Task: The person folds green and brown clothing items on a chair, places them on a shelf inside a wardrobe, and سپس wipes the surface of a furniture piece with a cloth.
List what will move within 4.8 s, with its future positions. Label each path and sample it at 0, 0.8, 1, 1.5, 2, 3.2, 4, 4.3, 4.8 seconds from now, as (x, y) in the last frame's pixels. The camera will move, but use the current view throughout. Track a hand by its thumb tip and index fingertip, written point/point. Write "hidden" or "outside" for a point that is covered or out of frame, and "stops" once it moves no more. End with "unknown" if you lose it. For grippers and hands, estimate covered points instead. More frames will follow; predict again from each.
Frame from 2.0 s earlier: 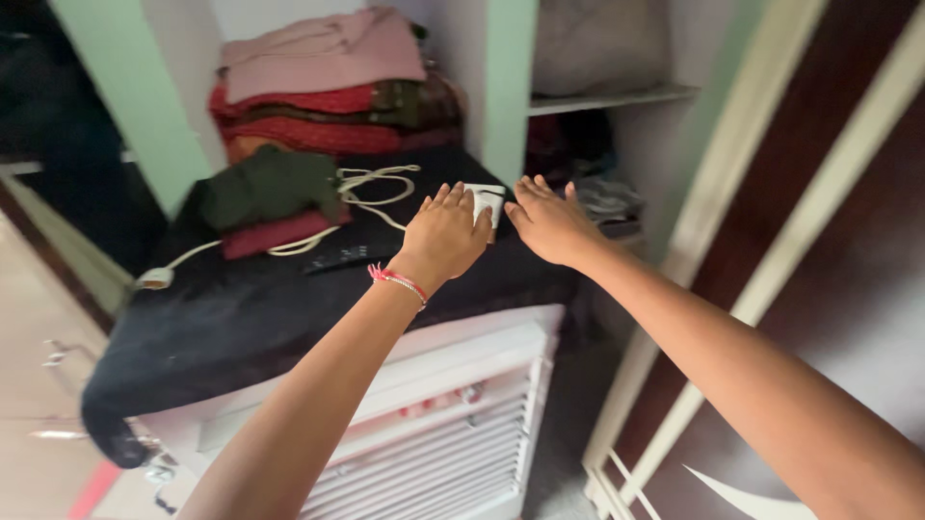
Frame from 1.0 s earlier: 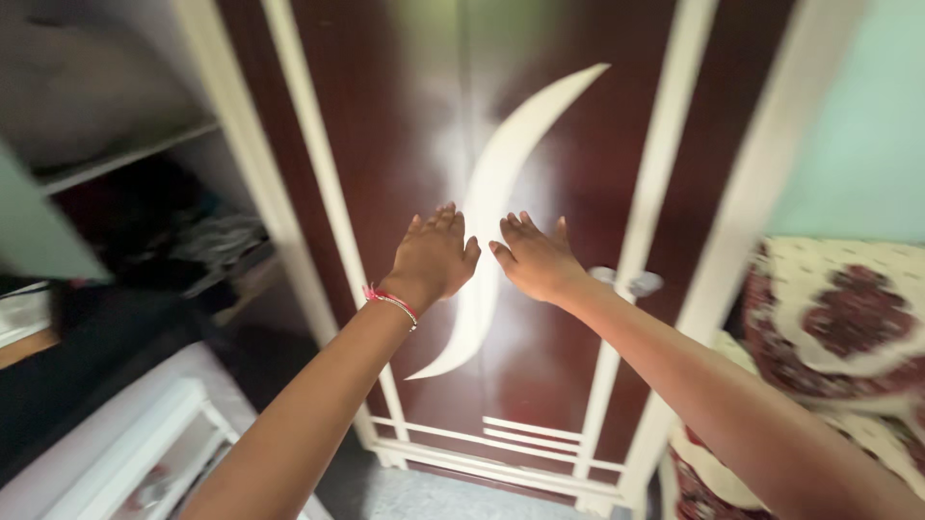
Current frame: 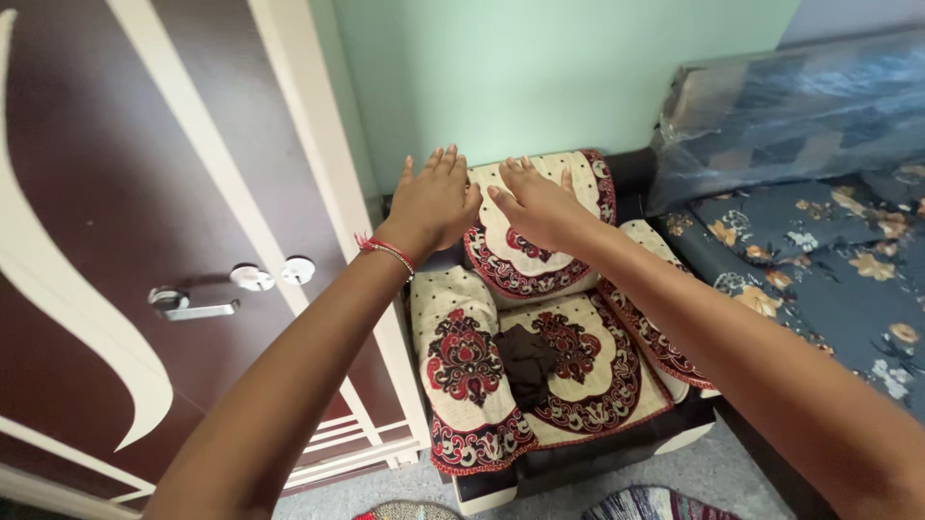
brown cloth garment: (525, 364) (525, 364) (525, 364) (525, 364) (535, 366) (574, 180) (605, 196) (607, 191) (607, 188)
left hand: (473, 188)/(456, 155) (526, 174)/(510, 150) (525, 189)/(504, 167) (523, 257)/(502, 245) (529, 302)/(510, 291) (572, 81)/(575, 88) (573, 120)/(566, 126) (599, 119)/(595, 114) (543, 174)/(543, 175)
right hand: (493, 192)/(503, 164) (546, 190)/(549, 178) (537, 208)/(540, 200) (529, 299)/(530, 294) (544, 373)/(532, 360) (603, 212)/(609, 211) (633, 127)/(624, 125) (607, 126)/(599, 128) (634, 99)/(628, 101)

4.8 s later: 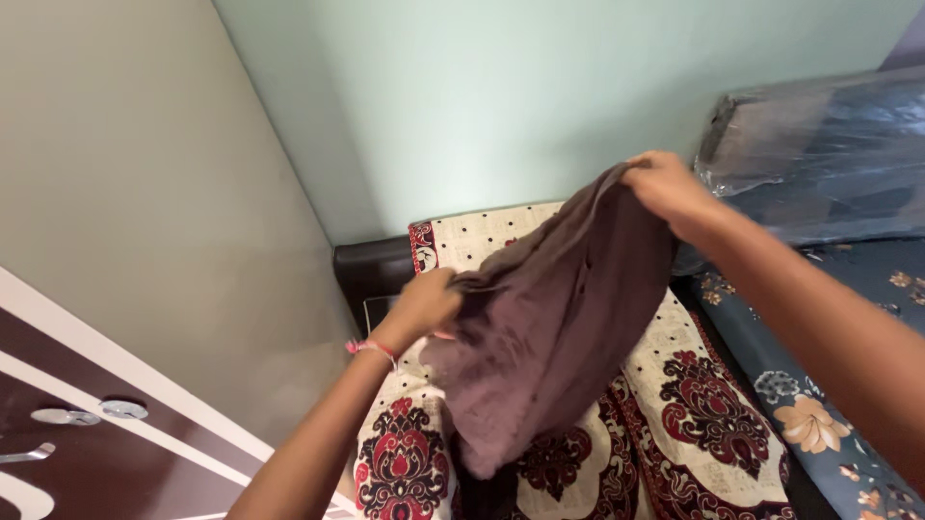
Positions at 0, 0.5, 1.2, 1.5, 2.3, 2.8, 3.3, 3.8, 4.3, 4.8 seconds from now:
brown cloth garment: (549, 325) (519, 376) (495, 336) (496, 321) (592, 284) (641, 299) (598, 246) (554, 219) (548, 181) (526, 275)
left hand: (454, 293)/(461, 288) (517, 236)/(542, 257) (491, 209)/(514, 215) (489, 202)/(513, 205) (505, 341)/(473, 320) (619, 266)/(595, 244) (473, 285)/(465, 279) (334, 69)/(353, 51) outside (417, 58)/(422, 81)
right hand: (617, 177)/(610, 176) (532, 246)/(527, 233) (529, 238)/(535, 229) (540, 225)/(545, 212) outside (737, 12)/(717, 20) outside outside/(848, 7) outside (704, 26)/(676, 55)

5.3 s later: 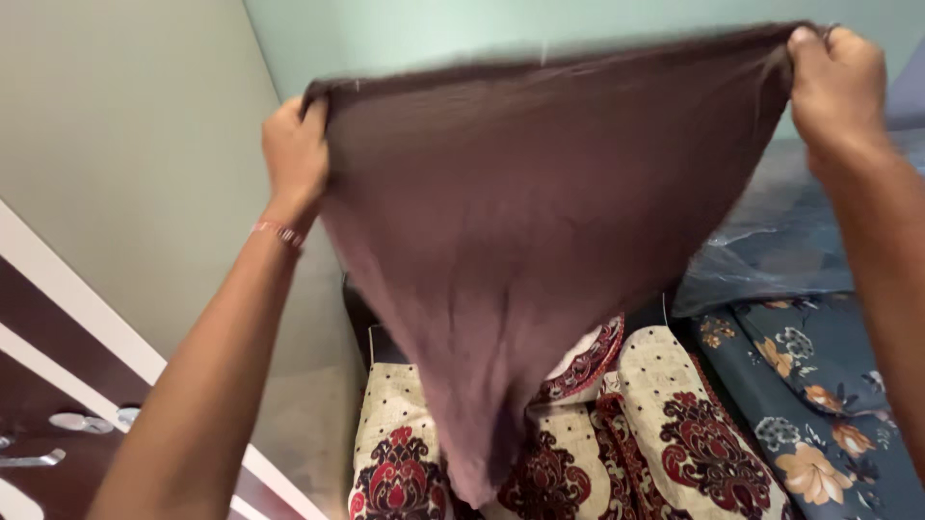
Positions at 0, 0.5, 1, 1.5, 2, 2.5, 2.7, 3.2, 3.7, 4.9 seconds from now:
brown cloth garment: (528, 224) (514, 304) (516, 287) (490, 270) (507, 235) (537, 236) (555, 232) (534, 312) (477, 256) (490, 301)
left hand: (326, 99)/(341, 105) (374, 173)/(389, 165) (515, 122)/(520, 139) (447, 91)/(462, 89) (414, 68)/(421, 82) (535, 225)/(502, 153) (499, 313)/(483, 297) (448, 226)/(458, 239) (440, 170)/(455, 171) (412, 206)/(428, 200)
right hand: (792, 36)/(773, 56) (659, 133)/(648, 134) (547, 111)/(523, 92) (538, 157)/(533, 168) (526, 130)/(538, 120) (588, 56)/(585, 49) (582, 108)/(570, 98) (658, 276)/(613, 269) (550, 229)/(540, 250) (571, 189)/(553, 177)

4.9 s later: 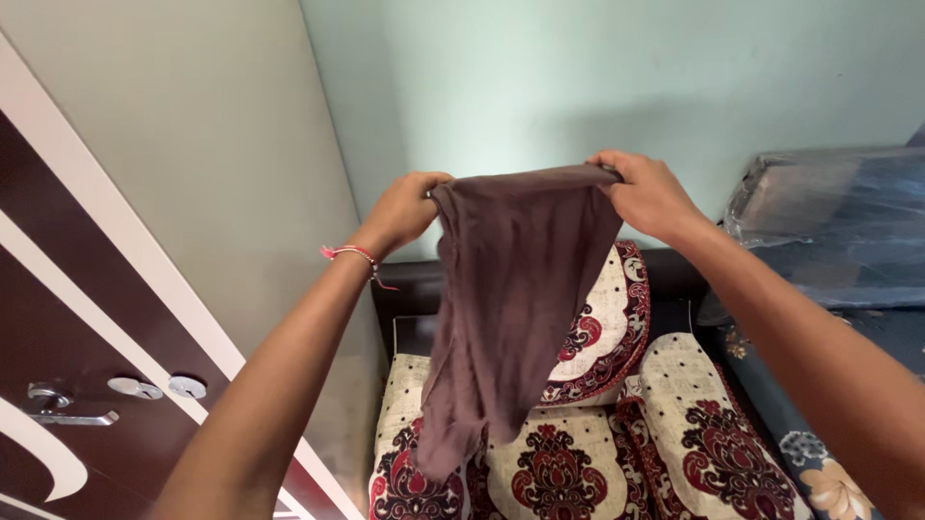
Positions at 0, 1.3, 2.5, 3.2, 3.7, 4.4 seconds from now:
brown cloth garment: (513, 296) (541, 320) (514, 293) (537, 276) (525, 288) (575, 304)
left hand: (442, 197)/(458, 192) (482, 258)/(501, 258) (492, 212)/(505, 208) (467, 213)/(473, 226) (467, 199)/(485, 203) (546, 365)/(536, 333)
right hand: (603, 187)/(584, 175) (524, 180)/(523, 166) (603, 235)/(561, 262) (602, 164)/(610, 163) (580, 257)/(591, 204) (545, 227)/(543, 203)

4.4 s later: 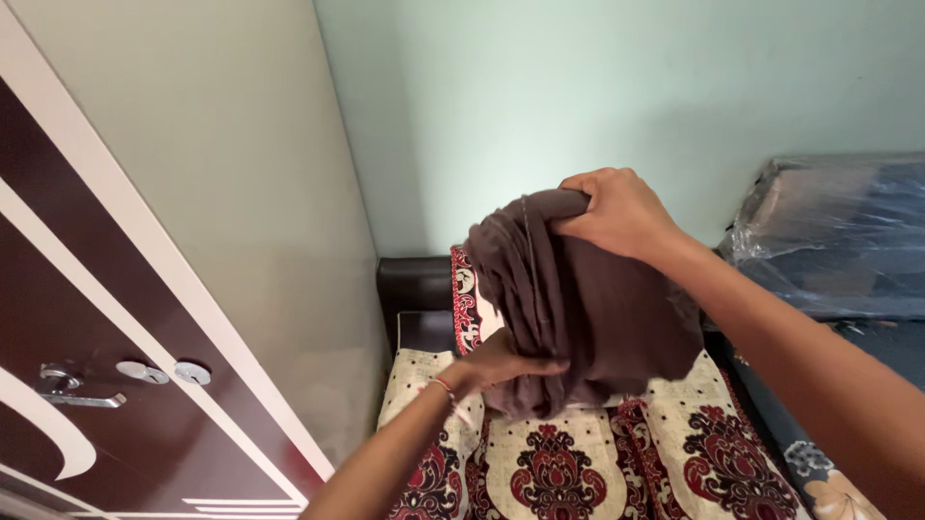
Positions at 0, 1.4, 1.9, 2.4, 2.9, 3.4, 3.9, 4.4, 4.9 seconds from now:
brown cloth garment: (585, 303) (487, 303) (455, 296) (286, 349) outside outside outside outside outside
left hand: (555, 363)/(544, 331) (381, 248)/(443, 262) (382, 280)/(398, 284) (178, 367)/(208, 361) outside outside unknown
right hand: (559, 225)/(557, 201) (541, 277)/(529, 270) (502, 258)/(495, 254) (336, 285)/(340, 280) (37, 417)/(56, 410) outside outside outside outside

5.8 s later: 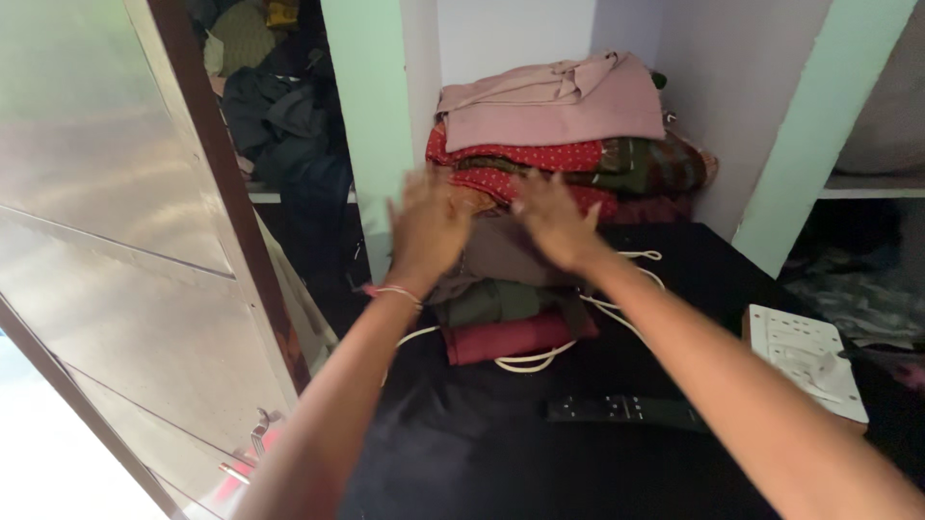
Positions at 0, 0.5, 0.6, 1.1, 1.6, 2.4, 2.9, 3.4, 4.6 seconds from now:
left hand: (466, 208)/(441, 179) (490, 254)/(478, 230) (491, 248)/(481, 226) (523, 258)/(500, 233) (651, 279)/(612, 236) outside outside unknown
right hand: (525, 211)/(526, 185) (507, 253)/(503, 227) (508, 248)/(505, 223) (510, 268)/(508, 239) (714, 282)/(733, 239) outside outside unknown

